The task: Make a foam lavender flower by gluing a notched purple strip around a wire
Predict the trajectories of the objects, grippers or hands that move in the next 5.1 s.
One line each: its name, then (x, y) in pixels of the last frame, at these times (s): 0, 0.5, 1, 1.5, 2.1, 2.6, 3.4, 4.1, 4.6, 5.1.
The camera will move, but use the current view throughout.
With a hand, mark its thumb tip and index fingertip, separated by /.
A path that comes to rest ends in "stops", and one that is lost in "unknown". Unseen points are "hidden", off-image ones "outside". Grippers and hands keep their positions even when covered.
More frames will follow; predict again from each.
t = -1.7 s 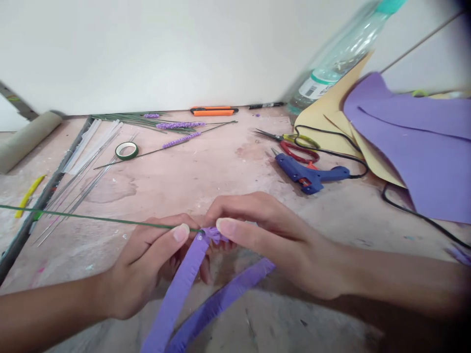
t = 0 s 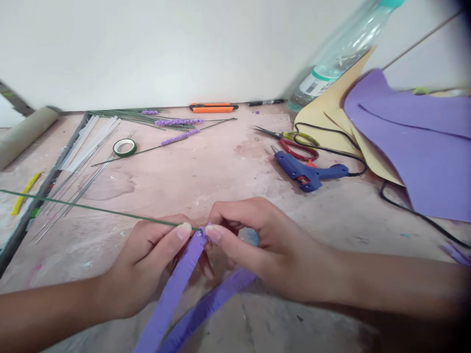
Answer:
notched purple foam strip: (172, 294) (175, 296) (176, 296) (170, 300) (183, 301) (181, 302) (166, 302) (173, 300) (144, 324) (137, 312)
green floral wire: (103, 210) (115, 213) (104, 215) (106, 215) (129, 217) (121, 213) (122, 209) (122, 221) (179, 211) (185, 208)
left hand: (196, 224)/(217, 269) (207, 242)/(220, 264) (199, 226)/(213, 268) (201, 227)/(216, 273) (200, 223)/(213, 269) (200, 227)/(201, 270) (205, 228)/(210, 262) (207, 231)/(200, 261) (179, 228)/(175, 234) (187, 210)/(185, 222)
right hand: (203, 231)/(218, 258) (205, 232)/(216, 250) (206, 241)/(214, 251) (199, 230)/(228, 258) (204, 233)/(212, 243) (204, 231)/(209, 246) (205, 236)/(215, 251) (206, 240)/(209, 246) (216, 207)/(213, 209) (286, 159)/(275, 158)

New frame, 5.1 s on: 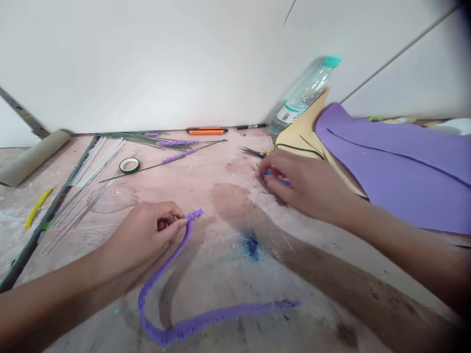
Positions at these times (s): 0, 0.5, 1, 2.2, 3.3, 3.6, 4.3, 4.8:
notched purple foam strip: (144, 312) (162, 305) (227, 281) (226, 276) stops
green floral wire: (184, 219) (121, 250) (132, 277) (132, 272) (128, 262) stops
blue hot glue gun: (283, 181) (283, 181) (283, 181) (253, 201) (231, 230) (230, 230) (232, 231) (233, 232)
left hand: (186, 221)/(184, 232) (175, 202)/(172, 209) (184, 218)/(180, 228) (183, 219)/(180, 226) (183, 220)/(184, 226) stops
right hand: (267, 177)/(258, 175) (248, 319)/(230, 280) (305, 234)/(312, 236) (255, 206)/(262, 209) (236, 241)/(227, 226) (231, 246)/(225, 228) (230, 239)/(226, 228) (233, 236)/(226, 228)

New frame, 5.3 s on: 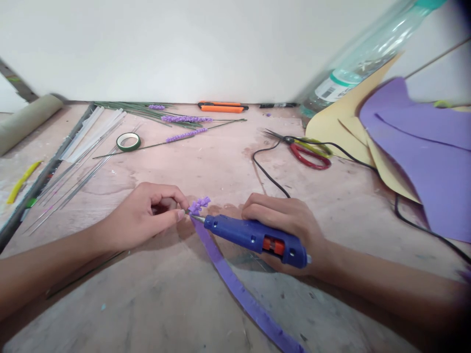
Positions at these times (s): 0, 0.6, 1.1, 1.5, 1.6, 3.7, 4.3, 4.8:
notched purple foam strip: (235, 284) (235, 285) (238, 286) (242, 286) (243, 286) (253, 296) (246, 288) (248, 293)
blue hot glue gun: (256, 237) (257, 239) (258, 242) (261, 243) (260, 243) (339, 159) (331, 175) (331, 175)
left hand: (185, 215)/(188, 218) (185, 215)/(187, 219) (184, 212)/(188, 216) (183, 211)/(186, 214) (183, 210)/(186, 213) (182, 205)/(185, 208) stops
right hand: (245, 240)/(242, 226) (248, 246)/(246, 228) (254, 254)/(249, 232) (258, 256)/(249, 233) (258, 257)/(250, 233) (347, 164)/(338, 147) (210, 220)/(197, 218) unknown

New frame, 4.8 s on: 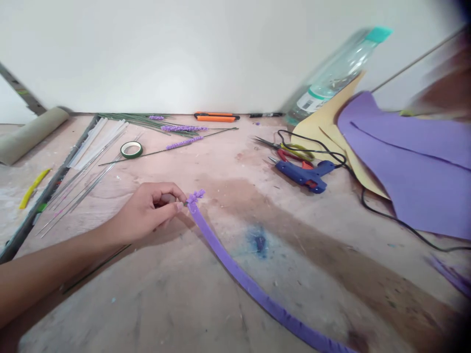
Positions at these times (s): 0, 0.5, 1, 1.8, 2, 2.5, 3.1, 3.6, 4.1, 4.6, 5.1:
notched purple foam strip: (243, 278) (246, 283) (246, 295) (199, 281) (191, 279) (193, 280) (194, 279) (189, 280) (185, 284) (196, 283) (195, 285)
green floral wire: (125, 248) (124, 249) (197, 224) (118, 206) (119, 206) (116, 210) (141, 203) (144, 201) (137, 201) (142, 204) (143, 206)
left hand: (183, 206)/(186, 208) (183, 208)/(187, 211) (194, 224)/(199, 227) (201, 229)/(207, 214) (197, 210)/(208, 227) (196, 212)/(208, 227) (205, 207)/(214, 232) (198, 219)/(216, 227) (199, 215)/(203, 244) (209, 232)/(215, 237) (207, 235)/(217, 247)

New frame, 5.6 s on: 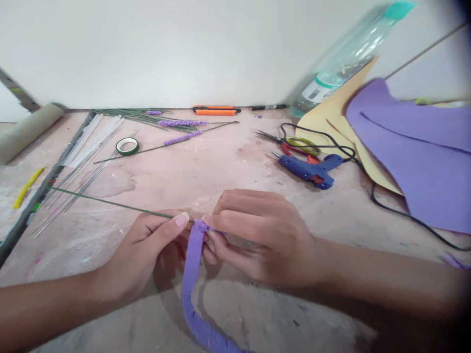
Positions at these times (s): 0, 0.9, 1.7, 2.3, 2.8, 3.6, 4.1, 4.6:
notched purple foam strip: (187, 292) (188, 285) (171, 290) (173, 297) (201, 273) (212, 270) (215, 261) (216, 264)
green floral wire: (132, 208) (130, 208) (112, 214) (106, 218) (150, 186) (185, 208) stops
left hand: (197, 216)/(212, 248) (195, 217)/(215, 247) (199, 233)/(199, 246) (197, 233)/(193, 258) (198, 239)/(184, 262) (181, 210)/(187, 217) (185, 209)/(189, 215) (183, 209)/(190, 215)
right hand: (214, 225)/(218, 249) (210, 223)/(205, 234) (206, 237)/(202, 243) (205, 246)/(210, 251) (214, 190)/(225, 205) (313, 164)/(298, 158) (320, 171)/(299, 166) unknown

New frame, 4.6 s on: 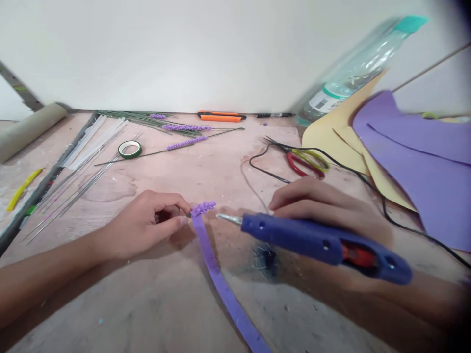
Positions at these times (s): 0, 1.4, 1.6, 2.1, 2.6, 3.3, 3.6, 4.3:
blue hot glue gun: hidden (281, 175) hidden (256, 246) (253, 242) (254, 241) (255, 241) (262, 247)

